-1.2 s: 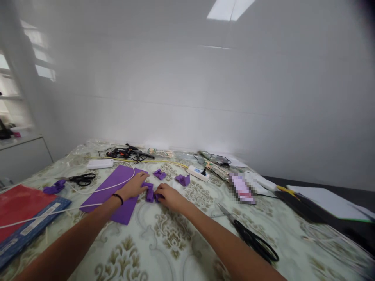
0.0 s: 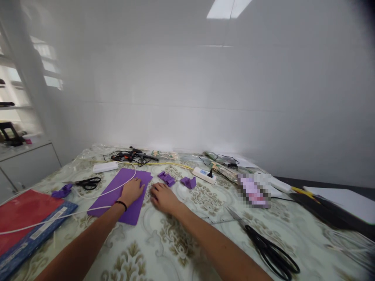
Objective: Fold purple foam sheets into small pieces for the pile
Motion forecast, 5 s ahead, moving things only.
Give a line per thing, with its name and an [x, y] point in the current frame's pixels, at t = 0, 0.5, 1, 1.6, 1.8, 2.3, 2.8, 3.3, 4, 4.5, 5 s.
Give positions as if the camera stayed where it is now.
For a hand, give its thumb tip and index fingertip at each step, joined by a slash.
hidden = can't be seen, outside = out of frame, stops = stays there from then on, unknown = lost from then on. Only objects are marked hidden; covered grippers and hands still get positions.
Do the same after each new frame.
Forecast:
purple foam strip: hidden [150, 185] [147, 185] [146, 185] [145, 185] [145, 184] [146, 184] [158, 212] [165, 242] [166, 242] [168, 254]
left hand: [145, 187]/[143, 181] [146, 191]/[145, 184] [145, 191]/[144, 183] [145, 189]/[144, 181] [145, 189]/[143, 181] [145, 190]/[143, 182] [147, 191]/[143, 178] [151, 229]/[150, 213] [150, 259]/[161, 249] [153, 248]/[159, 231] [159, 259]/[166, 246]
right hand: [149, 200]/[149, 192] [151, 186]/[152, 180] [151, 181]/[153, 177] [150, 182]/[152, 177] [149, 181]/[151, 177] [149, 182]/[152, 178] [147, 177]/[149, 175] [169, 211]/[161, 211] [185, 260]/[180, 256] [178, 240]/[181, 257] [172, 253]/[172, 236]

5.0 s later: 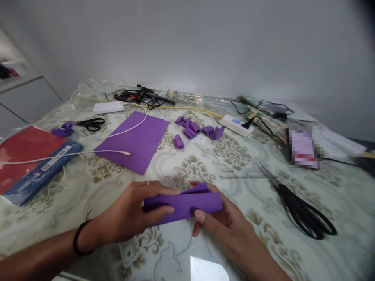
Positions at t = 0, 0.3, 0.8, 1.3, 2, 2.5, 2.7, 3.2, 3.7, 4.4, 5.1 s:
purple foam strip: [183, 205] [188, 203] [188, 202] [185, 209] [184, 211] [184, 210] [185, 211] [185, 211] [188, 207] stops
left hand: [171, 208]/[180, 197] [170, 202]/[171, 185] [166, 200]/[167, 198] [170, 207]/[176, 196] [170, 209]/[181, 200] [169, 208]/[180, 200] [167, 204]/[181, 198] [167, 204]/[181, 198] [167, 200]/[176, 193] stops
right hand: [191, 208]/[188, 187] [195, 202]/[194, 207] [195, 201]/[194, 209] [191, 204]/[192, 219] [193, 202]/[193, 219] [201, 201]/[200, 215] [203, 200]/[201, 217] [206, 197]/[203, 221] [212, 197]/[204, 219] stops

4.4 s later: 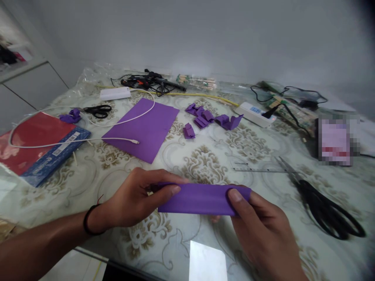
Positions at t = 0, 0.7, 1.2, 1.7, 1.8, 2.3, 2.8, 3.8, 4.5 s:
purple foam strip: [203, 199] [203, 198] [199, 204] [196, 205] [195, 206] [194, 205] [193, 206] [188, 219] [185, 239]
left hand: [177, 188]/[189, 184] [176, 187]/[189, 183] [180, 197]/[194, 188] [183, 199]/[196, 190] [184, 202]/[199, 190] [181, 198]/[200, 190] [181, 199]/[199, 189] [182, 209]/[201, 188] [186, 208]/[188, 211]
right hand: [226, 189]/[216, 206] [226, 189]/[216, 208] [221, 190]/[215, 213] [219, 192]/[213, 215] [218, 192]/[214, 216] [218, 193]/[212, 213] [218, 193]/[213, 213] [210, 198]/[214, 229] [199, 205]/[198, 219]

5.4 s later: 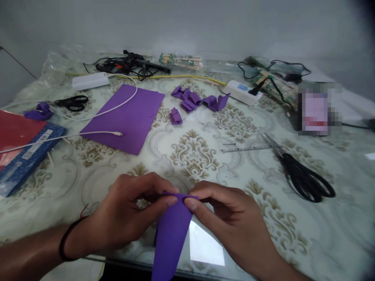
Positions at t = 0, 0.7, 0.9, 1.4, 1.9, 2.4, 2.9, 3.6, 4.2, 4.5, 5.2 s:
purple foam strip: [173, 233] [172, 233] [175, 233] [169, 199] [173, 195] [182, 188] [179, 187] [179, 188] [171, 177] [171, 177] [166, 190]
left hand: [173, 199]/[177, 198] [173, 193]/[180, 193] [173, 192]/[181, 186] [170, 184]/[170, 194] [173, 198]/[182, 173] [170, 192]/[183, 170] [169, 192]/[185, 171] [162, 189]/[186, 171] [159, 178]/[174, 161] [161, 176]/[175, 161] [169, 186]/[161, 201]
right hand: [182, 196]/[183, 208] [180, 194]/[182, 207] [181, 192]/[186, 209] [192, 179]/[196, 199] [190, 180]/[190, 195] [204, 174]/[198, 187] [204, 174]/[198, 190] [205, 174]/[201, 192] [202, 170]/[197, 188] [203, 172]/[196, 189] [184, 185]/[182, 203]

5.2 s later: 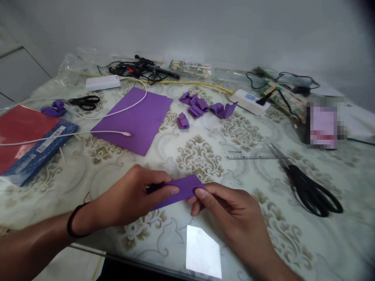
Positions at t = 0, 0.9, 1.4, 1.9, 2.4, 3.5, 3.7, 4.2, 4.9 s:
purple foam strip: [173, 191] [181, 182] [181, 185] [183, 187] [183, 188] [189, 181] [190, 181] [190, 182] [183, 188]
left hand: [177, 187]/[167, 201] [173, 179]/[187, 160] [171, 185]/[189, 166] [171, 188]/[191, 171] [171, 187]/[190, 175] [175, 181]/[183, 164] [173, 179]/[181, 165] [172, 179]/[184, 166] [167, 186]/[199, 181]
right hand: [192, 187]/[189, 205] [209, 178]/[202, 188] [210, 176]/[202, 184] [211, 175]/[203, 180] [212, 175]/[204, 185] [222, 172]/[213, 180] [222, 174]/[213, 178] [221, 174]/[209, 176] [210, 175]/[197, 181]

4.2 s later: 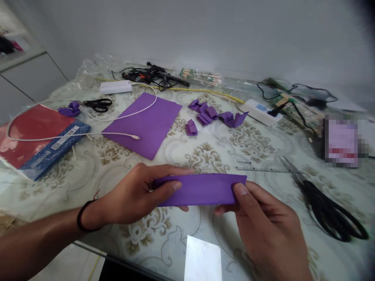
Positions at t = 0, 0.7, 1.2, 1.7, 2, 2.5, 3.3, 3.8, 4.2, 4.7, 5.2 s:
purple foam strip: [199, 190] [192, 195] [194, 200] [194, 200] [195, 201] [195, 200] [193, 190] [195, 191] [195, 192] [190, 188] [188, 177]
left hand: [182, 185]/[193, 173] [176, 192]/[210, 190] [179, 200]/[213, 197] [179, 198]/[210, 196] [176, 199]/[208, 193] [176, 201]/[211, 196] [173, 189]/[203, 182] [174, 190]/[203, 181] [176, 191]/[205, 180] [178, 189]/[201, 175] [174, 183]/[196, 164]
right hand: [232, 185]/[219, 185] [221, 185]/[207, 190] [223, 186]/[211, 182] [223, 187]/[213, 186] [225, 188]/[213, 187] [223, 188]/[212, 186] [219, 185]/[210, 201] [219, 184]/[206, 197] [213, 187]/[202, 190] [204, 187]/[198, 203] [196, 176]/[193, 193]

